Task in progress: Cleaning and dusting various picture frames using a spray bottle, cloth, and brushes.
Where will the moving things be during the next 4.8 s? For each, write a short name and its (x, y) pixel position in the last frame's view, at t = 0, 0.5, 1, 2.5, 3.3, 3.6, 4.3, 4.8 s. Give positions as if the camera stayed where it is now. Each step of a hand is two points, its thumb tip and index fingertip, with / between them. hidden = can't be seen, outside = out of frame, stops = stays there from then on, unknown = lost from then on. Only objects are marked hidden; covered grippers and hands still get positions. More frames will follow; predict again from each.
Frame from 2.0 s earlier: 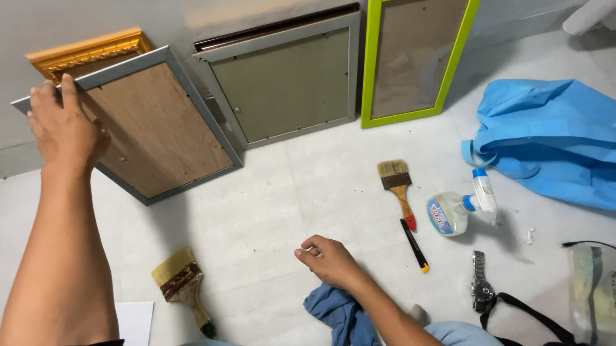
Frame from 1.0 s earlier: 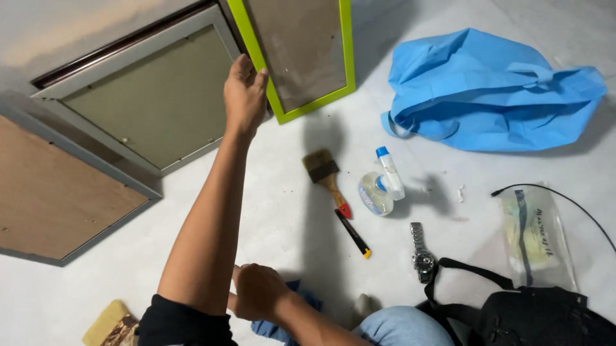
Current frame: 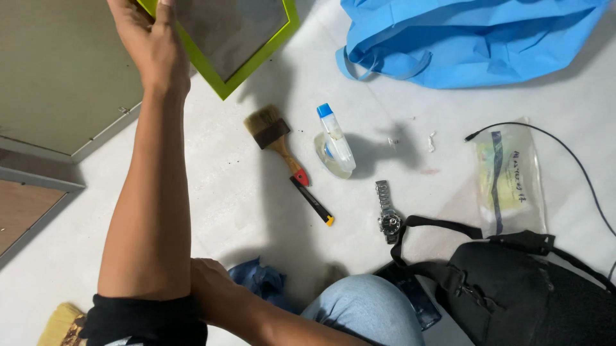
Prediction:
lime green picture frame: (226, 24) outside outside (64, 325) (67, 309) (48, 325) (42, 337) (25, 345)
left hand: outside outside outside outside (15, 340)/(23, 322) outside/(16, 329) outside (14, 338)/(19, 323)
right hand: (176, 297)/(174, 286) (176, 282)/(192, 274) (131, 294)/(136, 295) (210, 231)/(203, 188) (218, 188)/(215, 213) (215, 189)/(226, 225) (209, 225)/(206, 207) (218, 204)/(227, 197)

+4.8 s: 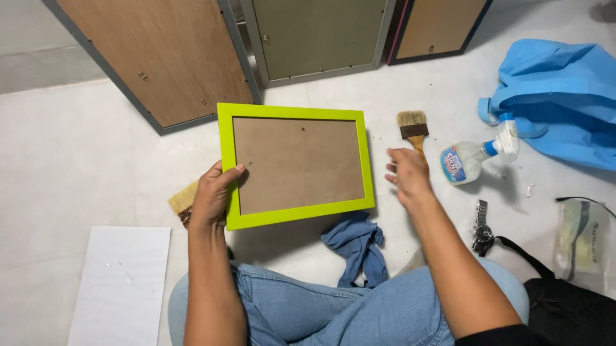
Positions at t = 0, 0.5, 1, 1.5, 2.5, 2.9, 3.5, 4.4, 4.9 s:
clear spray bottle of glass cleaner: (472, 159) (472, 159) (433, 164) (422, 168) (372, 211) (366, 208) (392, 209) (474, 146) (474, 145)
blue cleaning cloth: (358, 247) (358, 247) (358, 247) (358, 247) (358, 247) (358, 247) (358, 247) (358, 247) (341, 238)
left hand: (242, 169)/(241, 164) (249, 167)/(252, 164) (251, 162)/(255, 159) (244, 165)/(244, 158) (250, 182)/(247, 156) (252, 181)/(250, 154) (252, 182)/(250, 154) (253, 178)/(250, 149) (256, 172)/(256, 152)
right hand: (391, 150)/(393, 150) (530, 154)/(542, 154) (434, 179)/(464, 143) (399, 175)/(390, 159) (340, 184)/(347, 196) (344, 175)/(346, 181) (357, 189)/(359, 192) (488, 119)/(509, 123) (322, 254)/(354, 218)

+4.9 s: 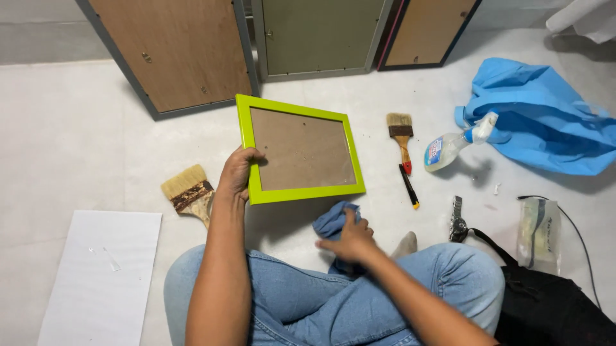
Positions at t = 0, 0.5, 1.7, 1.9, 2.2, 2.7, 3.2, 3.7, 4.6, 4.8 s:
lime green picture frame: (302, 151) (307, 150) (322, 151) (325, 146) (337, 155) (353, 161) (345, 160) (349, 164) (359, 172) (369, 172)
blue cleaning cloth: (337, 226) (368, 230) (361, 135) (331, 134) (381, 135) (395, 154) (394, 153) (383, 153) (399, 155) (362, 108)
left hand: (262, 159)/(261, 142) (271, 161)/(269, 143) (298, 177)/(300, 155) (295, 176)/(296, 160) (302, 184)/(306, 166) (310, 188)/(314, 168) (302, 186)/(305, 165) (305, 188)/(308, 170) (314, 194)/(323, 166) (321, 194)/(334, 163)
right hand: (317, 242)/(346, 211) (380, 224)/(369, 211) (351, 149)/(364, 136) (317, 167)/(322, 136) (369, 138)/(380, 126) (397, 132)/(410, 118) (407, 128)/(421, 114) (390, 132)/(399, 109) (411, 126)/(424, 108) (341, 158)/(346, 121)

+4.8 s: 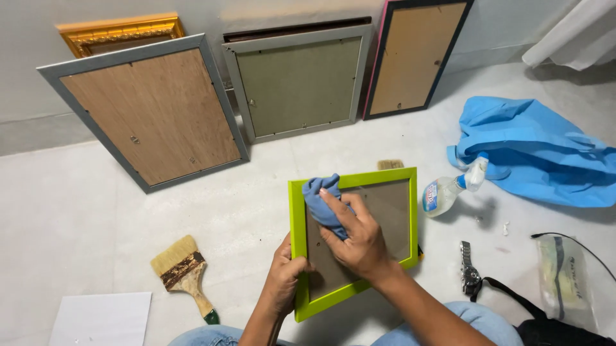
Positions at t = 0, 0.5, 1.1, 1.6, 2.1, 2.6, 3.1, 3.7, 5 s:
lime green picture frame: (356, 237) (351, 219) (294, 199) (284, 193) (293, 200) (319, 215) (339, 229) (313, 232) (248, 196)
blue cleaning cloth: (325, 202) (298, 234) (285, 270) (273, 280) (280, 257) (303, 227) (337, 205) (367, 224) (338, 226)
left hand: (307, 268)/(318, 230) (293, 254)/(296, 227) (224, 219)/(249, 205) (210, 221)/(237, 202) (228, 222)/(260, 208) (253, 225)/(282, 215) (270, 227)/(296, 225) (224, 221)/(252, 212) (253, 245)/(251, 255)
right hand: (323, 228)/(322, 193) (300, 256)/(286, 227) (295, 299)/(268, 273) (287, 311)/(262, 280) (286, 283)/(271, 248) (306, 247)/(301, 213) (332, 220)/(336, 191) (381, 183)/(391, 169) (362, 195)/(352, 192)

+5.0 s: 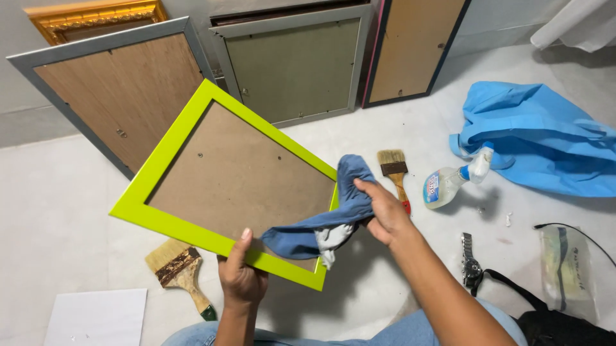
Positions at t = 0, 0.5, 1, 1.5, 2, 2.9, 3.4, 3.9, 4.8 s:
lime green picture frame: (241, 187) (214, 190) (233, 192) (276, 201) (317, 223) (349, 243) (311, 218) (293, 204) (283, 211)
blue cleaning cloth: (335, 216) (315, 202) (309, 217) (294, 234) (300, 220) (302, 219) (392, 197) (363, 232) (322, 213)
left hand: (246, 237)/(244, 247) (192, 235)/(200, 226) (219, 230)/(220, 222) (255, 225)/(256, 245) (290, 240)/(299, 244) (315, 255)/(322, 247) (263, 234)/(267, 226) (233, 200)/(237, 193) (218, 230)/(230, 214)
right hand: (359, 184)/(349, 182) (318, 221)/(314, 197) (307, 236)/(303, 212) (298, 255)/(292, 222) (299, 241)/(301, 211) (303, 241)/(300, 209) (392, 172)/(394, 157) (351, 217)/(344, 206) (333, 227)/(301, 218)

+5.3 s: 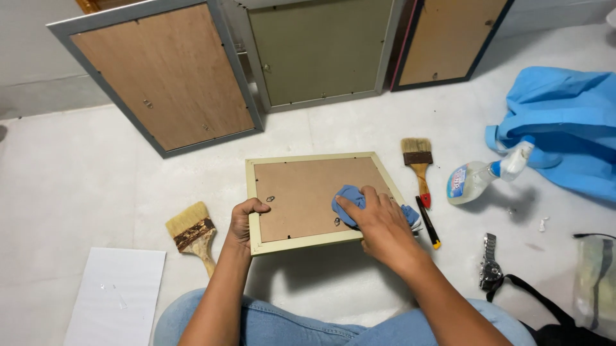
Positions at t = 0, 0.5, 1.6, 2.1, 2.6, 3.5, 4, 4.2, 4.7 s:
lime green picture frame: (321, 199) (318, 202) (326, 204) (327, 210) (323, 206) stops
blue cleaning cloth: (354, 205) (343, 210) (360, 220) (353, 215) (314, 221) (339, 255) (387, 209) (381, 216) (386, 246)
left hand: (259, 216)/(270, 197) (263, 211)/(264, 212) (278, 211)/(263, 204) (284, 240)/(256, 187) (282, 234)/(252, 184) stops
right hand: (370, 241)/(344, 202) (354, 236)/(332, 201) (354, 208)/(347, 190) (346, 207)/(358, 183) (321, 231)/(310, 214) (338, 271)/(335, 250) (394, 190)/(393, 173) (389, 197)/(385, 179) (395, 240)/(391, 226)

